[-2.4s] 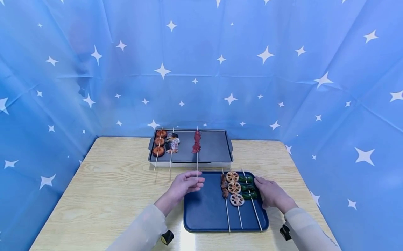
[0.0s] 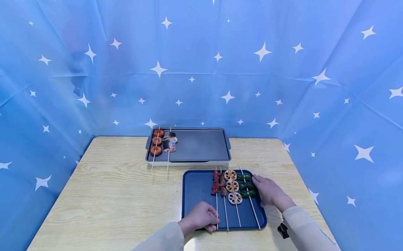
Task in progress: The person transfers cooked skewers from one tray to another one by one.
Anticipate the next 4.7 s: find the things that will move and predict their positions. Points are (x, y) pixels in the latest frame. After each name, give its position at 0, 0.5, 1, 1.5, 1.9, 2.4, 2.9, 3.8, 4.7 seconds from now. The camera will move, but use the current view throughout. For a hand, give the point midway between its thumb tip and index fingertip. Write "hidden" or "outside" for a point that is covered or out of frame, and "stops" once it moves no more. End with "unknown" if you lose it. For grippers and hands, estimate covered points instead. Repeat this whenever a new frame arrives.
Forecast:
left hand: (225, 222) (223, 222) (208, 194) (185, 180) (177, 175) (176, 167) (175, 165) (176, 164) (179, 161)

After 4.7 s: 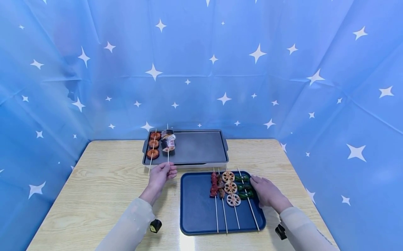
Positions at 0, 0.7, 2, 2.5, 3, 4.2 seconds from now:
silver and black fish skewer: (168, 142) (174, 141) (190, 153) (194, 167) (200, 179) (203, 191)
left hand: (176, 164) (182, 165) (201, 183) (203, 198) (202, 212) (209, 222)

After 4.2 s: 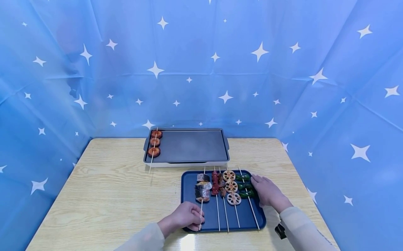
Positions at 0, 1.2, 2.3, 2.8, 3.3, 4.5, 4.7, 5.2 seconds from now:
orange-brown mushroom skewer: (155, 142) (155, 142) (155, 142) (155, 142) hidden (160, 143) (162, 143) (168, 145)
left hand: (209, 221) (203, 207) (161, 177) (160, 167) unknown

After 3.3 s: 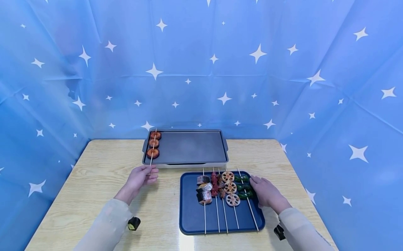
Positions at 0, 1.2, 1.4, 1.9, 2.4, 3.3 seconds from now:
orange-brown mushroom skewer: hidden (159, 145) (161, 144) (167, 146) (173, 152) (187, 174)

